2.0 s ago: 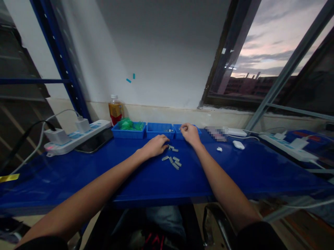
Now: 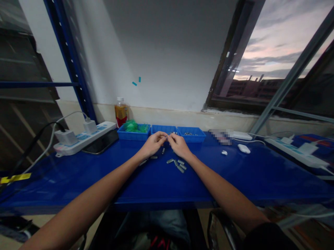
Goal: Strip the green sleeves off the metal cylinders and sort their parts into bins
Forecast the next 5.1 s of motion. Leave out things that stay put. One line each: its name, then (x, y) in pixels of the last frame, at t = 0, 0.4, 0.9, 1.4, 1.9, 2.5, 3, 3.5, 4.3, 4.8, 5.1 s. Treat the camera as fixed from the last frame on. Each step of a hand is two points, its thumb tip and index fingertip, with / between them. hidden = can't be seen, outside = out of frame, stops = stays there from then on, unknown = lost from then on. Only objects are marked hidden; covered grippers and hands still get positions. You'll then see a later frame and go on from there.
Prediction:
small metal cylinder: hidden hidden (168, 148) (167, 139) (165, 138) (167, 137) (167, 138) (164, 139) (172, 133) hidden hidden
small metal cylinder: (170, 161) (170, 161) (170, 161) (170, 161) (170, 161) (170, 161) (170, 161) (170, 161) (170, 161) (170, 154) (165, 140)
left hand: (167, 138)/(167, 137) (168, 148)/(173, 148) (166, 151)/(169, 151) (166, 141)/(167, 137) (165, 136)/(164, 143) (167, 139)/(167, 138) (165, 140)/(167, 136) (166, 136)/(165, 142) (170, 142)/(169, 139) (171, 155)/(169, 154) (165, 142)/(165, 141)
right hand: (168, 137)/(169, 144) (185, 131)/(186, 131) (172, 137)/(172, 140) (168, 139)/(169, 142) (165, 140)/(166, 139) (167, 135)/(169, 141) (166, 135)/(168, 142) (164, 140)/(167, 140) (173, 132)/(173, 136) (185, 132)/(186, 132) (164, 137)/(167, 146)

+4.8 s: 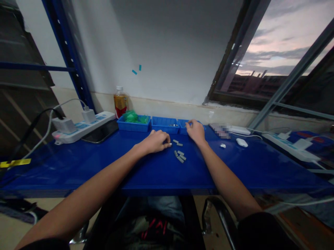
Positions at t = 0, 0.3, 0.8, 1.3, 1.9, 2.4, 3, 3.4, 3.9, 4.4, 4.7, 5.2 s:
small metal cylinder: (170, 144) (165, 131) (166, 128) (165, 128) (165, 129) (166, 128) (167, 127) (173, 124) (178, 125) hidden hidden hidden
small metal cylinder: (162, 143) (162, 143) (162, 143) (162, 143) (162, 143) (162, 143) (162, 143) (162, 143) (161, 141) (162, 141) (164, 132) (167, 129)
left hand: (171, 145)/(169, 144) (165, 133)/(165, 132) (165, 125)/(163, 133) (165, 130)/(165, 127) (165, 128)/(163, 134) (166, 129)/(164, 128) (165, 129)/(164, 128) (164, 134)/(165, 129) (162, 146)/(163, 144) (161, 143)/(161, 141) (164, 135)/(163, 133) (166, 133)/(165, 131)
right hand: (186, 124)/(187, 125) (165, 128)/(167, 138) (167, 130)/(166, 130) (168, 125)/(169, 133) (166, 130)/(168, 129) (166, 128)/(167, 132) (168, 124)/(168, 131) (174, 126)/(174, 127) (179, 126)/(180, 126) (180, 126)/(178, 124) (171, 127)/(171, 132) (167, 131)/(168, 130)

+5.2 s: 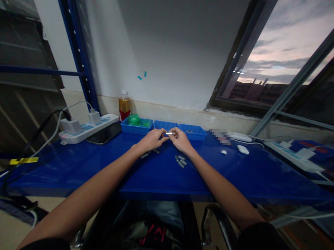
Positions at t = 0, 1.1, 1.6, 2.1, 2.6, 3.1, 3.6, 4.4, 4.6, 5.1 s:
small metal cylinder: (169, 133) (168, 133) (168, 132) (167, 133) (168, 133) (178, 129) hidden hidden hidden hidden
small metal cylinder: hidden hidden hidden hidden hidden hidden (158, 142) (166, 134) stops
left hand: (168, 137)/(167, 136) (168, 131)/(165, 139) (166, 134)/(166, 132) (167, 131)/(164, 138) (167, 133)/(166, 131) (150, 141)/(158, 140) (157, 142)/(159, 142) (163, 138)/(165, 136) (164, 135)/(164, 139) (165, 136)/(166, 134)
right hand: (169, 135)/(170, 135) (168, 135)/(170, 133) (170, 129)/(169, 136) (168, 135)/(169, 133) (168, 132)/(168, 136) (181, 130)/(180, 128) (180, 130)/(178, 128) (168, 136)/(167, 137) stops

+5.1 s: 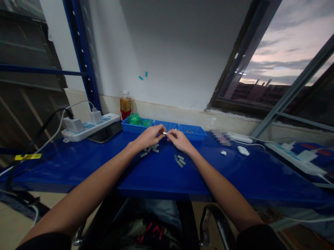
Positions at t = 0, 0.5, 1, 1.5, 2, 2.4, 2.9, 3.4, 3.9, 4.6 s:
right hand: (167, 134)/(167, 137) (171, 129)/(170, 133) (169, 134)/(170, 134) (170, 129)/(169, 136) (168, 134)/(170, 134) (172, 127)/(170, 134) (168, 136)/(169, 134) (169, 128)/(168, 138) (168, 133)/(170, 131) (167, 133)/(169, 132)

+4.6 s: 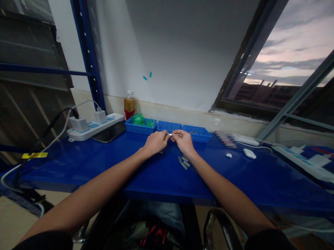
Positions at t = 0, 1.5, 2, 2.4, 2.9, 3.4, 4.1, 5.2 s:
small metal cylinder: (171, 135) (171, 131) (168, 135) (172, 133) (182, 128) (184, 131) hidden hidden
small metal cylinder: hidden hidden hidden hidden hidden hidden (159, 143) (168, 135)
left hand: (170, 136)/(168, 138) (174, 137)/(172, 132) (169, 126)/(166, 139) (172, 132)/(170, 134) (162, 141)/(160, 138) (162, 145)/(160, 143) (162, 145)/(157, 145) (167, 133)/(167, 139)
right hand: (171, 134)/(173, 133) (173, 129)/(175, 138) (167, 136)/(169, 135) (175, 128)/(172, 139) (183, 127)/(183, 129) (185, 130)/(185, 132) (185, 130)/(183, 132) (170, 137)/(170, 137)

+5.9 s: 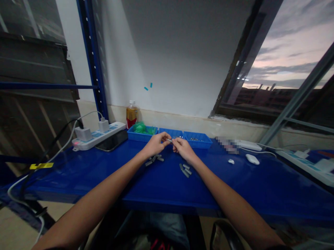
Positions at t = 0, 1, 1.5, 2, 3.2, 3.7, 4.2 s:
small metal cylinder: (171, 140) (171, 140) (170, 141) (171, 140) (171, 140) (184, 138) hidden
left hand: (170, 142)/(171, 140) (170, 142)/(170, 141) (170, 138)/(167, 146) (170, 141)/(170, 139) (169, 144)/(169, 140) (163, 148)/(158, 150) (166, 148)/(164, 148)
right hand: (172, 139)/(174, 146) (172, 140)/(173, 146) (171, 143)/(173, 142) (173, 138)/(173, 145) (173, 139)/(174, 143) (184, 139)/(184, 139) (182, 138)/(182, 140)

